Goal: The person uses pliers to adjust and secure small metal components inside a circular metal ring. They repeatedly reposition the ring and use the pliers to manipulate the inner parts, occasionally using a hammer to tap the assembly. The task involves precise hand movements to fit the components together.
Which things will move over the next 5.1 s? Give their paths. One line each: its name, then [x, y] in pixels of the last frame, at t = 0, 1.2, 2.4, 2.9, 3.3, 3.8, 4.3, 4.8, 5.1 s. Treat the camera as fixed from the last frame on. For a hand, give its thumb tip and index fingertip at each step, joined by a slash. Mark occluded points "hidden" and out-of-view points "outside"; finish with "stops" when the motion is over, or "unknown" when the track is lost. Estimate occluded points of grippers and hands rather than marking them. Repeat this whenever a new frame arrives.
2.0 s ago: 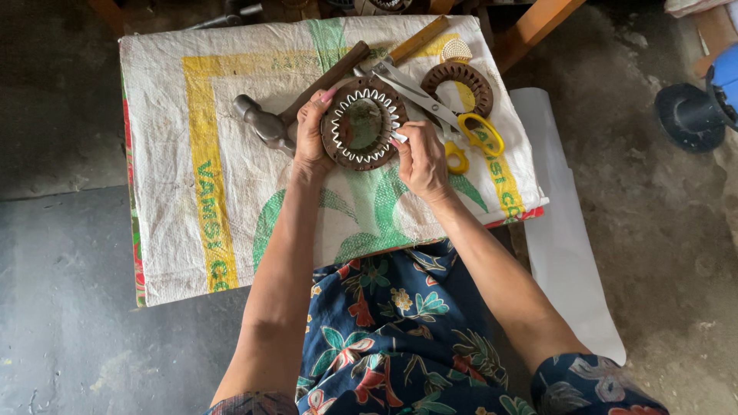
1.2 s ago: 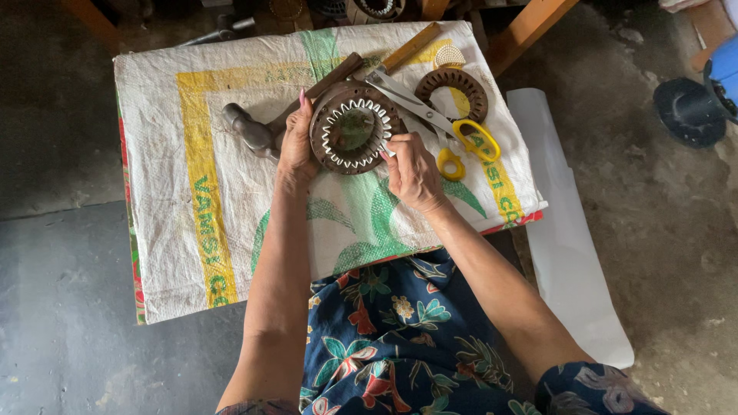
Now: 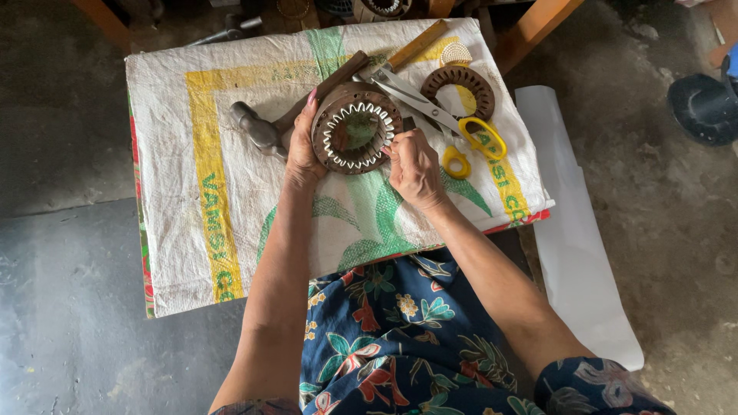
flat steel ruler: [409, 123] [409, 123] [414, 153] [408, 145] [398, 153] [400, 148] [399, 146] [389, 147] [385, 144]
small folded white insulation strip: [386, 148] [421, 135] hidden hidden hidden hidden hidden hidden hidden
left hand: [310, 100]/[326, 89] [312, 97]/[327, 85] [307, 84]/[327, 80] [311, 91]/[324, 79] stops
right hand: [389, 145]/[397, 149] [427, 137]/[435, 140] [415, 162]/[427, 148] [437, 142]/[428, 132] [422, 160]/[413, 135] [421, 148]/[415, 140] [430, 148]/[417, 129] [435, 158]/[412, 121] [435, 156]/[409, 133]

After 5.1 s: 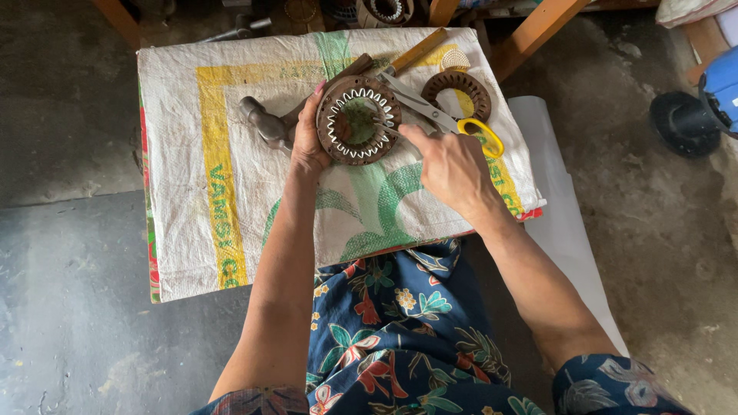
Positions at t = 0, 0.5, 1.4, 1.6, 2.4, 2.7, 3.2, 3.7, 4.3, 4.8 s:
flat steel ruler: [398, 133] [416, 139] [395, 136] [393, 135] [402, 126] [400, 127] [395, 128] [387, 122] [380, 125] [379, 125]
right hand: [436, 156]/[411, 133] [448, 154]/[425, 134] [420, 157]/[406, 137] [422, 162]/[404, 139] [426, 127]/[407, 120] [422, 127]/[406, 123] [428, 139]/[408, 129] [423, 132]/[406, 125] [415, 137]/[398, 133] [411, 139]/[398, 138]

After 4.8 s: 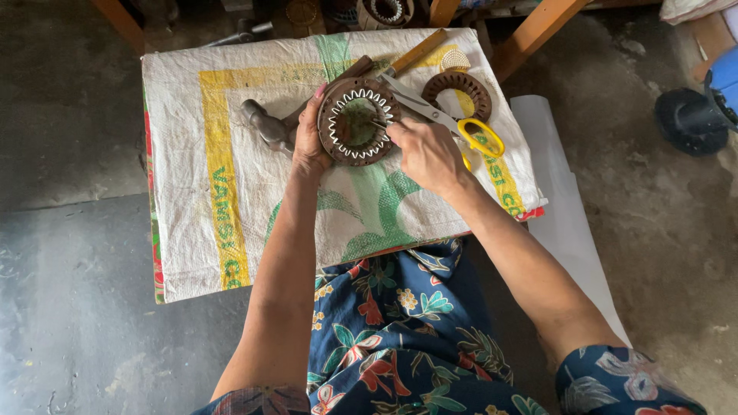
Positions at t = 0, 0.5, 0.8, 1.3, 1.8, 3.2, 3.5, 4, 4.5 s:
flat steel ruler: [382, 126] [384, 130] [388, 127] [449, 123] [439, 124] [422, 149] [428, 146] [445, 124] [415, 123]
left hand: [317, 93]/[330, 82] [317, 94]/[329, 81] [317, 93]/[330, 82] [318, 98]/[330, 86] [307, 94]/[339, 90] [310, 88]/[340, 95] [311, 93]/[341, 101] [313, 91]/[337, 86] [311, 87]/[338, 94]
right hand: [414, 140]/[401, 139] [422, 147]/[404, 142] [418, 144]/[397, 131] [469, 138]/[468, 133] [447, 152]/[450, 130] [435, 157]/[427, 149] [449, 153]/[430, 142] [468, 131]/[454, 122] [432, 132]/[430, 122]

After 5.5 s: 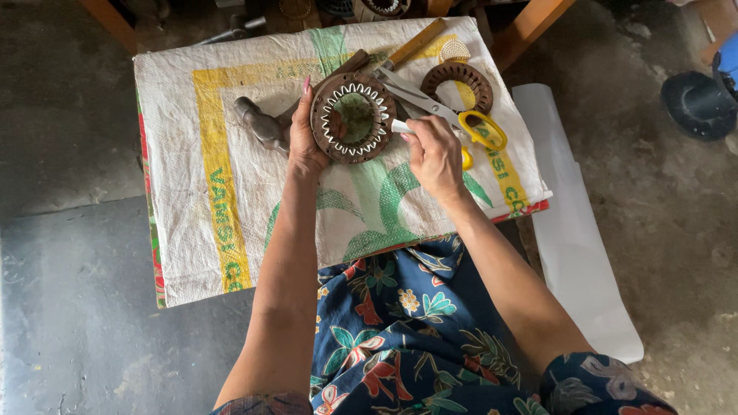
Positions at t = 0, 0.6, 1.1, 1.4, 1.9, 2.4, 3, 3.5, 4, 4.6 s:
small folded white insulation strip: [401, 127] [395, 126] [392, 121] [393, 123] [405, 124] [388, 127] [383, 126] [398, 127] [394, 133] [389, 127]
left hand: [305, 86]/[332, 89] [309, 86]/[329, 82] [310, 88]/[319, 73] stops
right hand: [411, 134]/[411, 126] [398, 134]/[395, 120] [399, 123]/[393, 115] [399, 128]/[396, 121] [402, 126]/[398, 114] [391, 121]/[392, 126] [393, 121]/[391, 126] [385, 125]/[394, 128] [393, 135]/[386, 129] [397, 126]/[390, 127]

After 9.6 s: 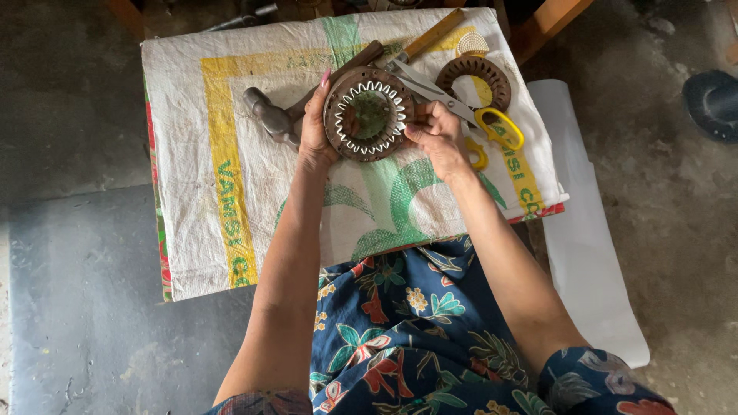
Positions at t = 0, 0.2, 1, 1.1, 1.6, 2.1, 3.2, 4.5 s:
rusty stator ring with white slot liners: [368, 114] [368, 115] [370, 116] [370, 117] [370, 115] [374, 118] [396, 114] [380, 114]
yellow-handled scissors: [460, 108] [460, 108] [460, 108] [460, 108] [460, 108] [460, 108] [468, 104] [478, 89]
left hand: [323, 81]/[333, 68] [322, 84]/[333, 69] [325, 82]/[342, 73] [325, 84]/[343, 75] [326, 83]/[342, 74] [332, 88]/[342, 76] [434, 52]/[389, 58] [397, 53]/[369, 72]
right hand: [405, 128]/[412, 111] [404, 132]/[409, 114] [400, 129]/[405, 126] [398, 130]/[403, 121] [399, 132]/[412, 92] [404, 131]/[418, 90] [421, 122]/[432, 105] [456, 64]/[467, 32]

